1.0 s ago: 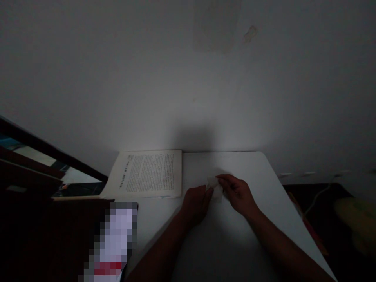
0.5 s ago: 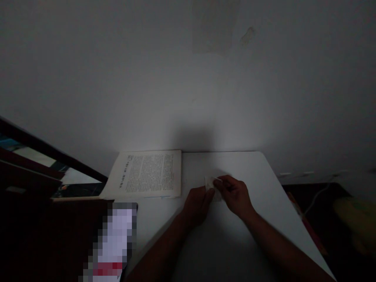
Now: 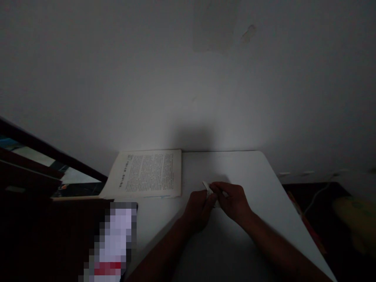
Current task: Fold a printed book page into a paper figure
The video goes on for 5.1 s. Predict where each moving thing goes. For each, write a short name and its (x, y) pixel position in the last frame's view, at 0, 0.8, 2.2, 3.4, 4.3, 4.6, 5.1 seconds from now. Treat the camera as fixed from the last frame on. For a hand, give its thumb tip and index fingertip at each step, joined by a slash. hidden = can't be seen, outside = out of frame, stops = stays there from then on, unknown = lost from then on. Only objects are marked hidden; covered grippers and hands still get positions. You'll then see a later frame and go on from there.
folded printed book page: (210, 193) (211, 193) (212, 193) (212, 197) (211, 202) stops
left hand: (215, 196)/(211, 209) (208, 196)/(206, 196) (205, 200)/(208, 197) (203, 199)/(208, 195) (204, 199)/(208, 193) (208, 200)/(205, 192) (208, 200)/(205, 192)
right hand: (213, 188)/(209, 190) (212, 185)/(214, 188) (216, 182)/(215, 182) (219, 192)/(220, 193) (215, 192)/(216, 194) (218, 201)/(220, 204) (210, 187)/(211, 187)

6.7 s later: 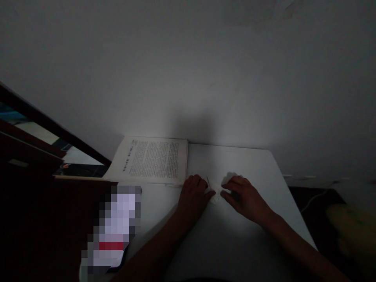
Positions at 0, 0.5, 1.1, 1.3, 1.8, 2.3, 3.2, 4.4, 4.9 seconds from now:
folded printed book page: (213, 192) (212, 192) (211, 192) (212, 192) (215, 182) (215, 184) (215, 185) (219, 194) (219, 179)
left hand: (213, 193)/(207, 188) (210, 207)/(211, 191) (209, 191)/(207, 192) (205, 189)/(207, 192) (206, 188)/(206, 188) (209, 188)/(210, 174) (204, 187)/(207, 187) (215, 187)/(213, 190) (202, 175)/(200, 181)
right hand: (224, 194)/(220, 188) (220, 200)/(216, 191) (217, 192)/(219, 193) (218, 191)/(220, 193) (219, 189)/(223, 177) (224, 192)/(219, 186) (224, 186)/(220, 183) (222, 189)/(225, 193) (238, 177)/(238, 184)

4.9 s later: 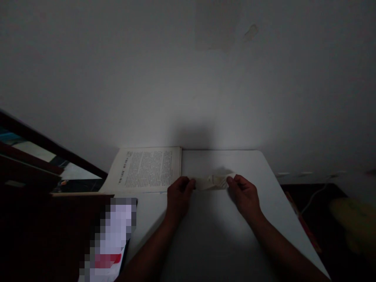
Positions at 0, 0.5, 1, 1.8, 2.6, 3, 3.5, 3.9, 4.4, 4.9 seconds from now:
folded printed book page: (211, 183) (213, 182) (213, 188) (214, 186) (217, 195) (214, 199) (212, 189) (212, 193) (214, 203) (213, 203)
left hand: (195, 181)/(193, 187) (193, 182)/(193, 183) (203, 197)/(199, 179) (198, 184)/(202, 184) (215, 207)/(215, 197) (214, 196)/(212, 204) (210, 190)/(208, 200) (209, 191)/(210, 196) (211, 195)/(211, 200) (213, 195)/(212, 201)
right hand: (229, 180)/(230, 187) (233, 181)/(235, 188) (229, 188)/(226, 184) (233, 183)/(232, 181) (230, 184)/(231, 181) (226, 186)/(226, 184) (215, 197)/(214, 197) (215, 198)/(215, 199) (217, 201)/(220, 205) (216, 198)/(218, 203)

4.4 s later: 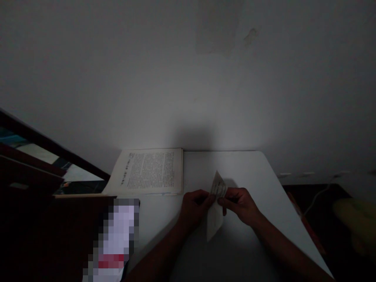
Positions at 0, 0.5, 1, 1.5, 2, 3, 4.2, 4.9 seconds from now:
folded printed book page: (216, 204) (215, 204) (213, 206) (215, 200) (216, 204) (216, 211) (214, 233) (216, 203)
left hand: (213, 196)/(213, 202) (214, 196)/(214, 203) (214, 195)/(211, 205) (214, 196)/(213, 202) (215, 196)/(210, 208) (217, 199)/(210, 207) (224, 210)/(207, 213) (214, 194)/(212, 204)
right hand: (219, 202)/(222, 207) (218, 199)/(220, 204) (220, 195)/(220, 195) (222, 193)/(222, 193) (223, 192)/(223, 193) (222, 194)/(225, 202) (221, 191)/(219, 189) (220, 195)/(224, 202)

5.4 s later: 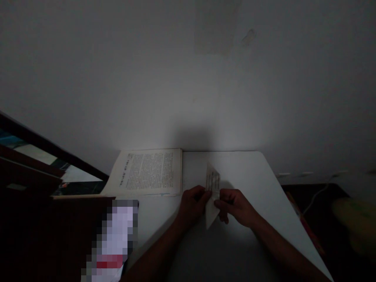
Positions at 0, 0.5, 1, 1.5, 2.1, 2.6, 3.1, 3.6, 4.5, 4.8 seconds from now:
folded printed book page: (212, 196) (203, 187) (204, 182) (204, 185) (205, 186) (207, 189) (206, 193) (210, 207) (208, 208) (204, 201)
left hand: (212, 192)/(208, 201) (202, 182)/(202, 188) (205, 184)/(204, 196) (208, 187)/(208, 190) (209, 189)/(210, 188) (213, 193)/(214, 191) (213, 194)/(214, 204) (215, 201)/(216, 205) (213, 200)/(214, 203) (204, 197)/(209, 199)
right hand: (216, 201)/(220, 209) (217, 201)/(217, 207) (217, 200)/(221, 205) (221, 197)/(223, 204) (222, 195)/(222, 199) (223, 192)/(225, 200) (218, 194)/(222, 204) (218, 192)/(219, 199) (219, 192)/(215, 193) (220, 191)/(216, 189)

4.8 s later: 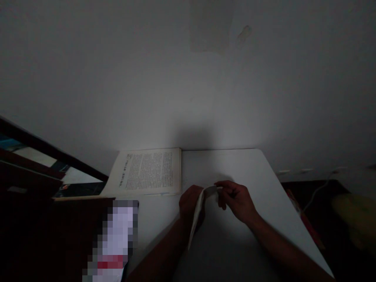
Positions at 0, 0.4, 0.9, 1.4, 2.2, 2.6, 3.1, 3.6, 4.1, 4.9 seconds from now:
folded printed book page: (202, 201) (200, 191) (203, 191) (205, 189) (213, 187) (217, 185) (218, 184) (214, 187) (216, 192) (213, 188)
left hand: (202, 196)/(207, 199) (201, 190)/(203, 192) (204, 189)/(209, 197) (202, 192)/(203, 176) (216, 200)/(210, 190) (208, 188)/(209, 195) (215, 196)/(215, 194) (215, 199)/(205, 183) (214, 202)/(206, 183) (215, 200)/(202, 183)
right hand: (218, 190)/(214, 188) (220, 189)/(217, 186) (214, 195)/(224, 206) (222, 186)/(225, 202) (219, 190)/(216, 189) (219, 189)/(219, 181) (223, 189)/(214, 182) (220, 194)/(211, 183) (222, 196)/(210, 190) (217, 205)/(224, 169)

